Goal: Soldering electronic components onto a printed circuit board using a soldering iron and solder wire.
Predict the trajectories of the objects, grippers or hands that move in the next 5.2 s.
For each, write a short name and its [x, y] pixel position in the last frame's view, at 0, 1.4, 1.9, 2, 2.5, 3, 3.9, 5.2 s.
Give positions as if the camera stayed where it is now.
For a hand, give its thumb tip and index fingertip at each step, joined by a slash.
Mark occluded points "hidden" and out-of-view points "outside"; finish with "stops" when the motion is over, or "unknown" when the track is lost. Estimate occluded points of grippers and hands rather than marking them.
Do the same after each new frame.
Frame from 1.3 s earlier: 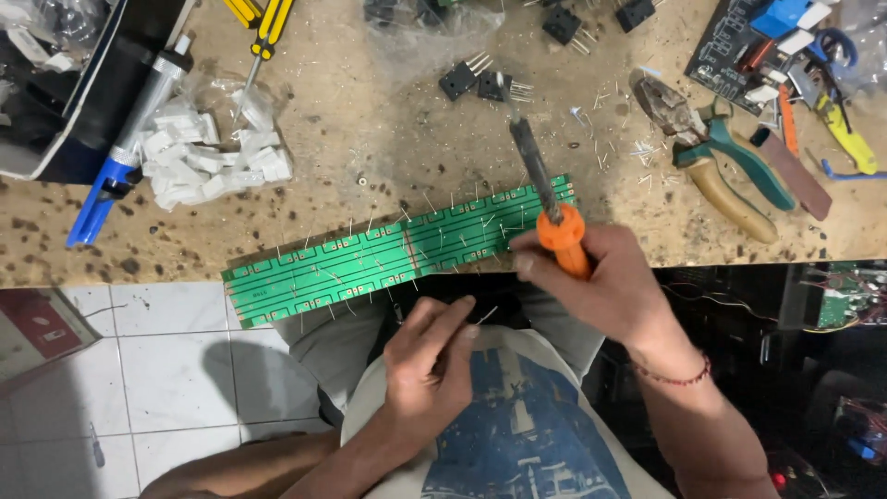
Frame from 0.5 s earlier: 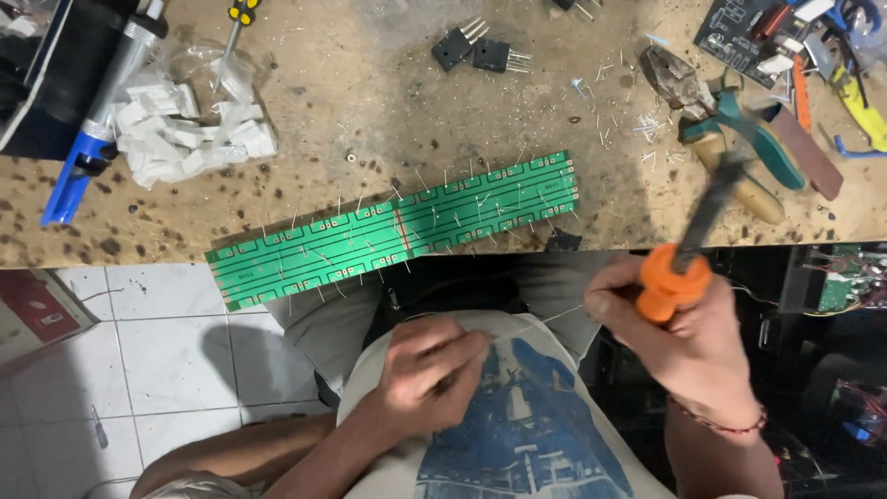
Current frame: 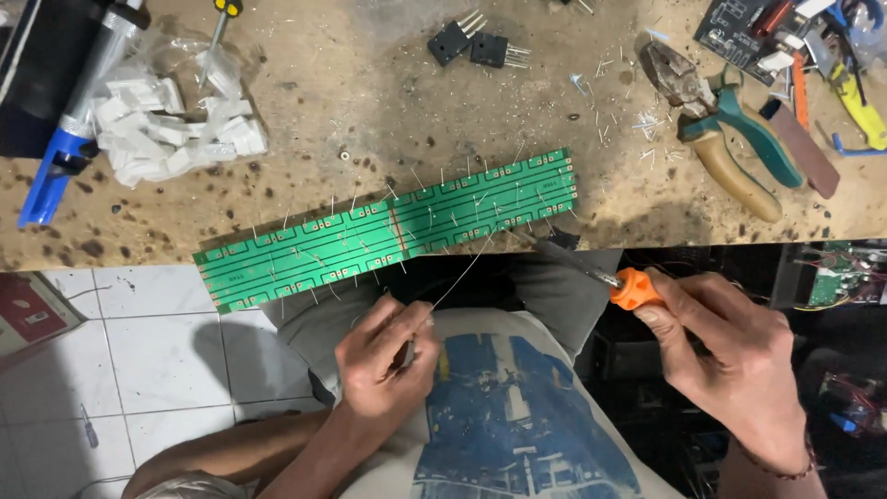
orange-handled soldering iron: [632, 288] [625, 280] [626, 283] [626, 282] [625, 285] [624, 282] [606, 287] [600, 284]
solder wire: [431, 310] [414, 310] [414, 307] [414, 306] [415, 304] [411, 308] [396, 313] [402, 309]
left hand: [416, 320]/[430, 307] [398, 319]/[410, 307] [396, 316]/[410, 303] [393, 317]/[409, 302] [397, 317]/[410, 299] [392, 318]/[410, 305] [382, 325]/[391, 311] [389, 321]/[396, 305]
right hand: [647, 314]/[650, 279] [636, 309]/[644, 266] [663, 306]/[647, 265] [663, 308]/[644, 262] [673, 325]/[647, 264] [671, 315]/[648, 264] [627, 307]/[628, 278] [625, 311]/[622, 269]

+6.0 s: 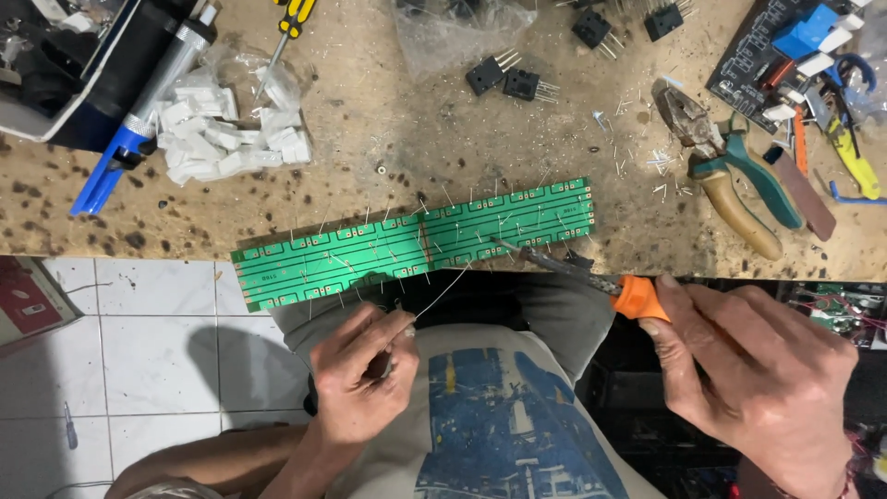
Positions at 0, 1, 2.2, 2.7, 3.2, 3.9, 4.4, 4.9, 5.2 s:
orange-handled soldering iron: [636, 297] [616, 304] [620, 307] [618, 306] [616, 294] [615, 288] [612, 307] stops
right hand: [650, 325]/[658, 294] [632, 334]/[636, 293] [635, 335]/[642, 304] [634, 331]/[645, 309] [663, 311]/[640, 287] [654, 302]/[633, 285] [630, 319]/[643, 319] [632, 336]/[640, 319] [629, 330]/[632, 306]

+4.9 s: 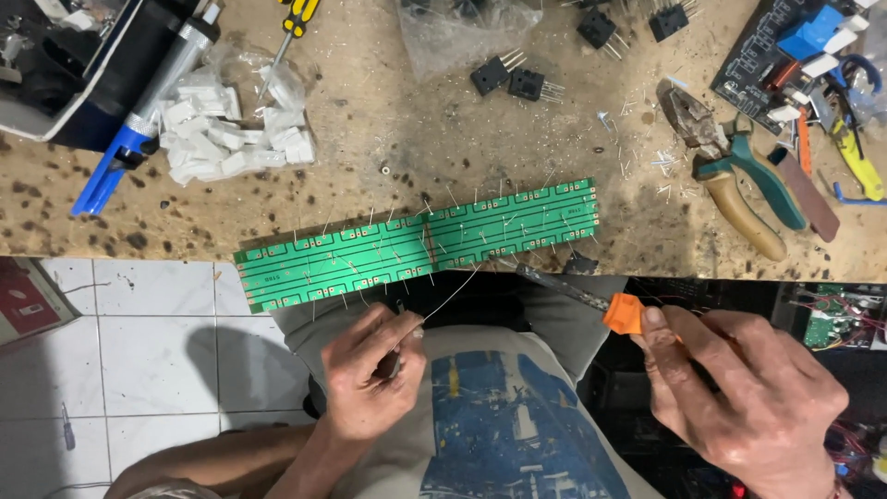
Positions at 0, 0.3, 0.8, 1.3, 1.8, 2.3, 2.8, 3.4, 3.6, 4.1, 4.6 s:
orange-handled soldering iron: [624, 313] [619, 309] [619, 310] [670, 304] [619, 304] [629, 259] [509, 202] [485, 206] [480, 206] [490, 182] [481, 199]
solder wire: [423, 320] [426, 320] [426, 319] [426, 323] [428, 308] [430, 310] [416, 303] [422, 300] [421, 299] [411, 318] [405, 333]
left hand: [407, 328]/[420, 318] [409, 328]/[425, 319] [411, 327]/[426, 317] [409, 330]/[425, 323] [417, 316]/[431, 307] [419, 317]/[436, 313] [404, 313]/[415, 279] [410, 316]/[426, 266] stops
right hand: [639, 338]/[647, 320] [636, 331]/[640, 307] [638, 340]/[642, 329] [681, 342]/[702, 316] [629, 324]/[643, 302] [603, 288]/[639, 294] [493, 242]/[522, 219] [481, 227]/[496, 198] [483, 220]/[492, 194] [496, 205]/[511, 212] [503, 237]/[529, 239]

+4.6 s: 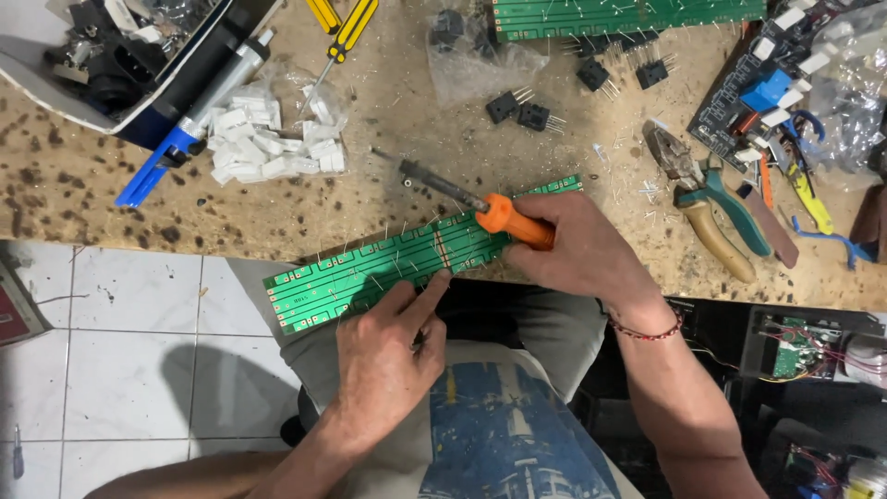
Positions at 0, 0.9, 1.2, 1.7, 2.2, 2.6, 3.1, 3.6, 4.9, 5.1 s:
orange-handled soldering iron: [496, 213] [500, 218] [500, 231] [618, 249] [637, 269] [625, 288] [610, 296] [610, 297] [553, 346] [554, 345]
solder wire: [423, 333] [422, 335] [425, 336] [449, 286] [477, 321] [459, 291] [457, 276] [454, 274] [458, 269] [460, 268]
left hand: [424, 317]/[446, 272] [424, 317]/[446, 272] [424, 319]/[445, 273] [434, 314]/[450, 291] [467, 342]/[470, 323] [436, 306]/[455, 313] [434, 293]/[448, 302] [432, 289]/[443, 302] [446, 279]/[446, 293] [445, 276]/[446, 295]
right hand: [514, 248]/[539, 250] [511, 244]/[548, 255] [524, 254]/[544, 264] [627, 266]/[647, 261] [652, 288]/[652, 263] [647, 311]/[641, 285] [639, 315]/[626, 293] [624, 315]/[623, 291] [556, 393]/[568, 360] [563, 399]/[569, 354]

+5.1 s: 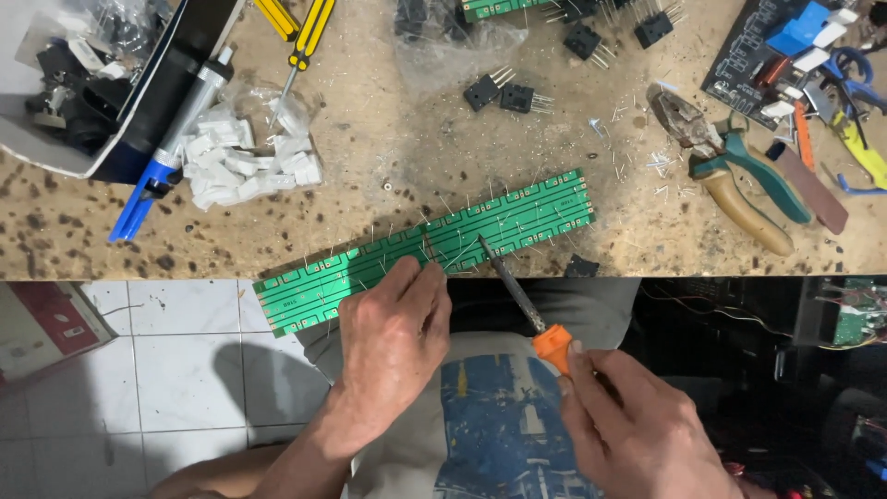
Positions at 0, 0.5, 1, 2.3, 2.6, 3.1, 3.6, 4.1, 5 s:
orange-handled soldering iron: [553, 344] [555, 342] [558, 342] [638, 285] [627, 245] [622, 242] [624, 215] [621, 203] [617, 205]
right hand: [564, 399]/[569, 353] [571, 391]/[570, 354] [579, 384]/[566, 364] [690, 304]/[666, 288] [685, 270]/[660, 244] [677, 271]/[650, 237] [692, 231]/[647, 209] [698, 196]/[642, 200] [674, 217]/[643, 198]

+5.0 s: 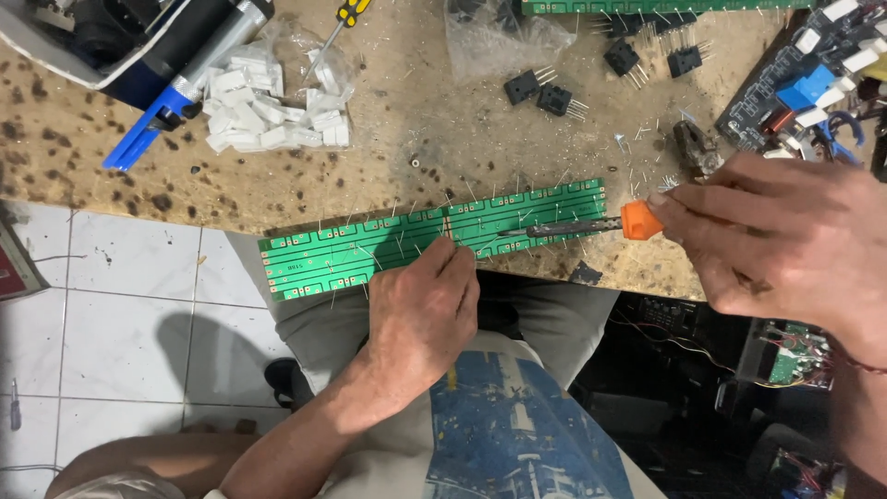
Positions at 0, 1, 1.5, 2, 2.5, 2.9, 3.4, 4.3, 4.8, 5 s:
orange-handled soldering iron: [639, 220] [658, 226] [642, 228] [640, 228] [640, 229] [659, 230] [622, 284] [609, 301] [536, 210] [504, 209]
solder wire: [475, 252] [472, 253] [474, 251] [477, 251] [481, 245] [480, 256] [514, 333] [527, 358] [399, 334] [388, 325]
left hand: [457, 265]/[457, 289] [457, 263]/[455, 293] [461, 262]/[456, 288] [463, 262]/[462, 285] [468, 260]/[467, 282] [464, 264]/[461, 294] [510, 339]/[514, 343] [523, 369]/[536, 361] [386, 345]/[397, 335] [373, 339]/[386, 322]
right hand: [693, 238]/[664, 217] [703, 246]/[680, 222] [684, 227]/[661, 222] [682, 237]/[661, 217] [676, 229]/[660, 226] [705, 249]/[686, 232] [618, 314]/[612, 296] [551, 321]/[557, 317] [495, 258]/[478, 230] [479, 254]/[470, 242]

